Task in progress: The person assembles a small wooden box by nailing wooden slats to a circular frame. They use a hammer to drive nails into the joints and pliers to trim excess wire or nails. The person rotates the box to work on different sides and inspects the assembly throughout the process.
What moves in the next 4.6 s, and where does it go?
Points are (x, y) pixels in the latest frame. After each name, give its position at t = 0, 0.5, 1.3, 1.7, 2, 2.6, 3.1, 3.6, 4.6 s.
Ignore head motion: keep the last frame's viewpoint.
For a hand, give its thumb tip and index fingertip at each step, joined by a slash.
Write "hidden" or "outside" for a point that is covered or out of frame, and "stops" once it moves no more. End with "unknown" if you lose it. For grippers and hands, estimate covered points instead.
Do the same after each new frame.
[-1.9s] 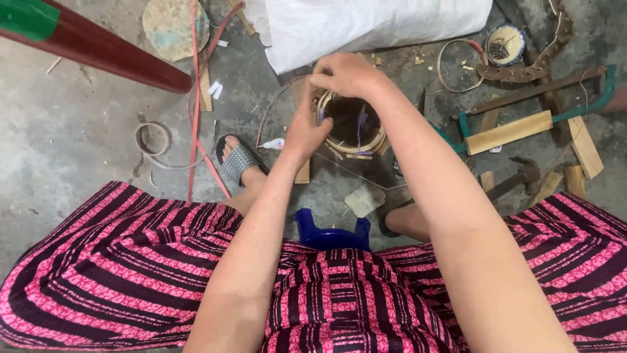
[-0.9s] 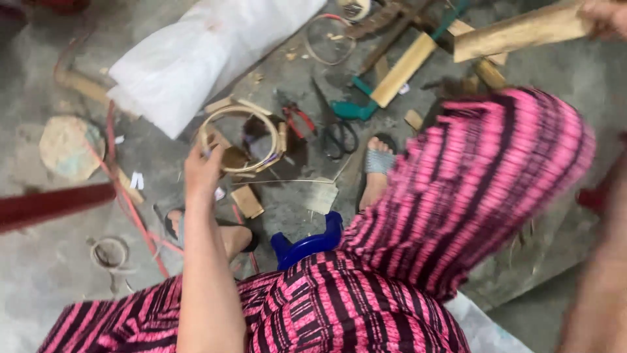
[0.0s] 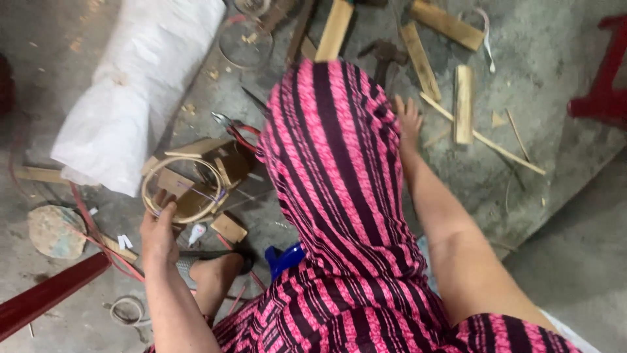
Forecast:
wooden slat box with circular frame: (193, 183) (191, 174) (191, 182) (154, 180) (18, 176) outside outside outside outside
left hand: (174, 205)/(161, 192) (168, 196)/(161, 183) (171, 202)/(169, 191) (138, 210)/(134, 188) (24, 236)/(5, 202) outside (32, 139)/outside (16, 127)/outside outside
right hand: (396, 113)/(397, 93) (397, 63)/(398, 42) (400, 27)/(403, 13) outside (86, 18)/(100, 2) outside (48, 15)/(70, 12) outside (42, 43)/outside

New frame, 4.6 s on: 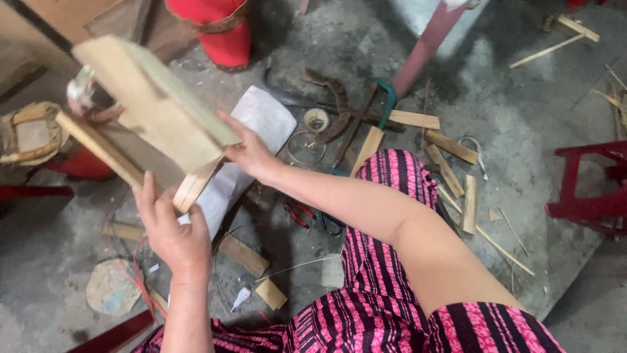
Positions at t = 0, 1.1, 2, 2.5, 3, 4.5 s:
wooden slat box with circular frame: (152, 120) (207, 102) (198, 128) (170, 157) (175, 162) (180, 185)
left hand: (188, 202)/(178, 191) (201, 205)/(151, 182) (56, 215)/(28, 196) (39, 213)/(65, 191) (51, 204)/(76, 209) (35, 239)/(59, 221)
right hand: (222, 148)/(222, 109) (242, 150)/(236, 134) (252, 157)/(239, 154) (235, 164)/(221, 170) (225, 170)/(213, 180) (213, 193)/(188, 176)

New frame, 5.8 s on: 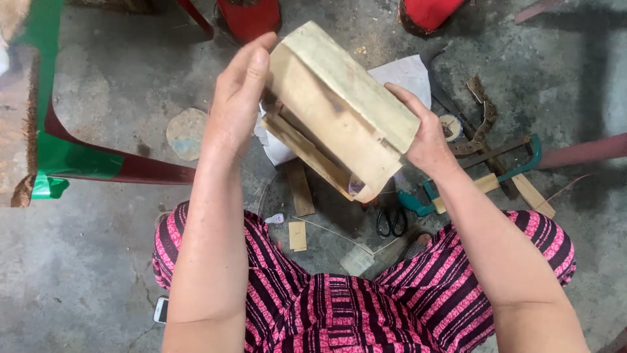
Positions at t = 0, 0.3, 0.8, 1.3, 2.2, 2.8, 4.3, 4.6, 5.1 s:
wooden slat box with circular frame: (336, 110) (343, 111) (361, 103) (356, 88) (396, 99) (405, 99) (409, 97) (406, 94) (364, 62)
left hand: (263, 53)/(277, 39) (278, 69)/(290, 53) (288, 69)/(301, 60) (265, 62)/(288, 56) (302, 81)/(321, 85) (309, 83)/(330, 86) (312, 91)/(329, 84) (311, 92)/(327, 82) (275, 72)/(299, 64)
right hand: (377, 135)/(388, 86) (385, 120)/(397, 78) (427, 82)/(448, 48) (416, 93)/(470, 39) (449, 69)/(481, 40) (480, 54)/(485, 31) (489, 62)/(494, 36) (474, 61)/(485, 34) (480, 79)/(444, 47)

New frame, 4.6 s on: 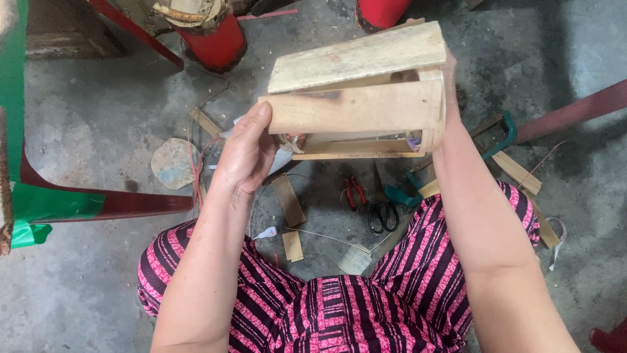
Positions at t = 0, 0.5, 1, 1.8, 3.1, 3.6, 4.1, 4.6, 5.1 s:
wooden slat box with circular frame: (358, 93) (306, 70) (308, 71) (308, 75) (317, 101) (329, 99) (317, 95) (284, 93) (286, 106)
left hand: (266, 105)/(282, 93) (225, 92)/(251, 82) (230, 93)/(255, 87) (228, 99)/(242, 83) (234, 106)/(249, 106) (245, 106)/(264, 105) (240, 104)/(251, 97) (221, 108)/(229, 90) (229, 111)/(232, 100)
right hand: (415, 53)/(420, 26) (406, 69)/(380, 44) (376, 85)/(369, 81) (367, 96)/(387, 49) (374, 116)/(349, 104) (368, 121)/(340, 104) (354, 135)/(346, 96) (447, 144)/(464, 112) (469, 242)/(465, 238)

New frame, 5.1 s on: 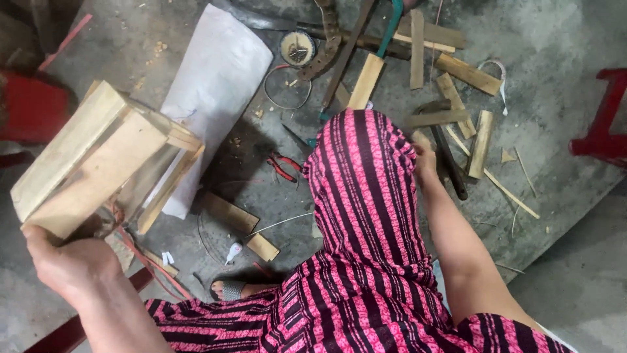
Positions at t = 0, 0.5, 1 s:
wooden slat box with circular frame: (110, 162) (123, 167) (127, 164)
thin brown wooden slat: (436, 118) (434, 116) (415, 114)
left hand: (28, 230)/(39, 203) (48, 221)/(55, 198) (54, 216)/(61, 192)
right hand: (415, 139)/(412, 135) (420, 133)/(418, 124) (408, 138)/(413, 130)

